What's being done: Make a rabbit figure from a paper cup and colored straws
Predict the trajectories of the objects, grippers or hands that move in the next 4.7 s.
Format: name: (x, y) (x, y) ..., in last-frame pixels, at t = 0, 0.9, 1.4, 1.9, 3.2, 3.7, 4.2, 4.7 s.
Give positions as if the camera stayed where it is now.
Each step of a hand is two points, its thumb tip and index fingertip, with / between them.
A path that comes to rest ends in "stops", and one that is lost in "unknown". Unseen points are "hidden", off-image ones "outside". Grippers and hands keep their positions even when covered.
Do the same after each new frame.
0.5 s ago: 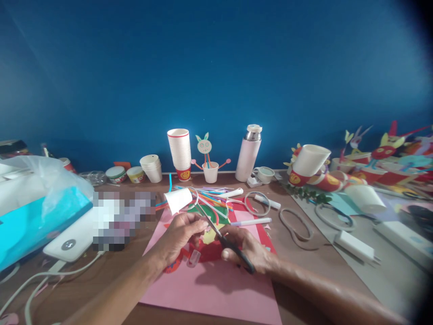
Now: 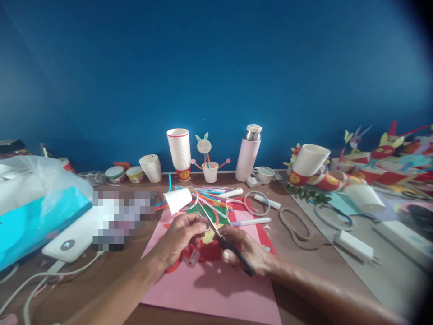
black-handled scissors: (225, 242) (224, 243) (224, 242) (224, 242) (226, 240) (231, 233) (244, 204) (246, 208)
left hand: (209, 225)/(209, 227) (208, 227)/(207, 230) (208, 229)/(208, 232) (208, 229)/(206, 233) (206, 230)/(206, 233) (208, 226)/(206, 231) (202, 219)/(206, 227) (203, 219)/(205, 228)
right hand: (223, 258)/(217, 245) (222, 260)/(218, 246) (221, 263)/(216, 245) (221, 263)/(218, 247) (225, 259)/(222, 246) (227, 246)/(224, 233) (247, 213)/(245, 198) (257, 214)/(249, 201)

